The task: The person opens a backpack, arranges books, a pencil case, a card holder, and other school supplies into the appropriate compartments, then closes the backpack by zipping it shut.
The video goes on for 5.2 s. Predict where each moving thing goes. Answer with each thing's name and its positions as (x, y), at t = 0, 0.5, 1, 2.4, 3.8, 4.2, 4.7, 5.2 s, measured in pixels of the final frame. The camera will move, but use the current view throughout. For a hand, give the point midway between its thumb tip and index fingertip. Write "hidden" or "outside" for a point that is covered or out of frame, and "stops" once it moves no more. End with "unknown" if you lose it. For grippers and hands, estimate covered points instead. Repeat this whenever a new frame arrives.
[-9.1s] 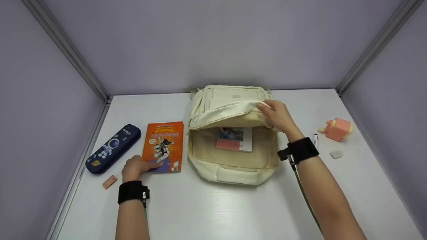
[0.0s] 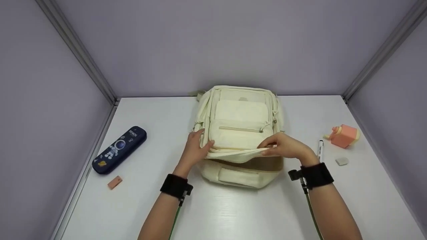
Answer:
left hand: (209, 134) (221, 147) (222, 154) (197, 135) (192, 140) (193, 143) (196, 153) (191, 163)
right hand: (260, 150) (251, 146) unknown

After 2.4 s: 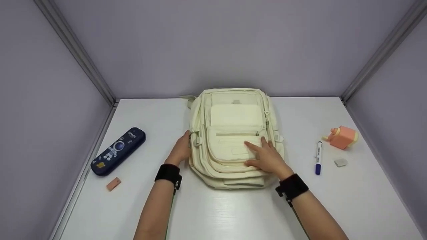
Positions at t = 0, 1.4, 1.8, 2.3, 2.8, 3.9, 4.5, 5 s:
left hand: (196, 136) (191, 141) (192, 144) (195, 155) (190, 165) (190, 163) (196, 173) (206, 175)
right hand: (245, 151) (233, 154) stops

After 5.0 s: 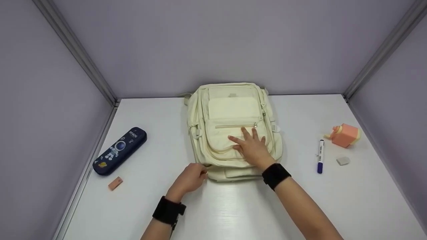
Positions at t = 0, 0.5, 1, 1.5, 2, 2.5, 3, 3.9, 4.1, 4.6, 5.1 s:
left hand: (207, 174) (205, 173) (202, 169) (201, 164) (198, 154) (197, 150) (197, 150) (197, 149) (196, 149) (198, 145) (250, 161)
right hand: (232, 141) (230, 148) (206, 169) (204, 174) (207, 172) (217, 170) (229, 173) (259, 172) (267, 170) (271, 163) (265, 164)

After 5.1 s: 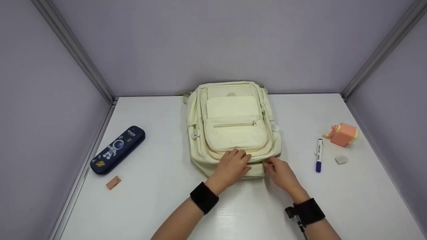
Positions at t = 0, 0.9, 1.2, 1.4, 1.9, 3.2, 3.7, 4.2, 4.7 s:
cream backpack: (233, 130) (233, 131) (233, 131) (233, 132) (232, 133) (233, 139) stops
left hand: (249, 160) (244, 163) (245, 164) (245, 165) (242, 168) (242, 176) (243, 173) (239, 165) (239, 168)
right hand: (264, 163) (283, 158) (285, 152) (284, 150) (282, 142) (280, 132) (280, 133) (270, 120) (267, 120)

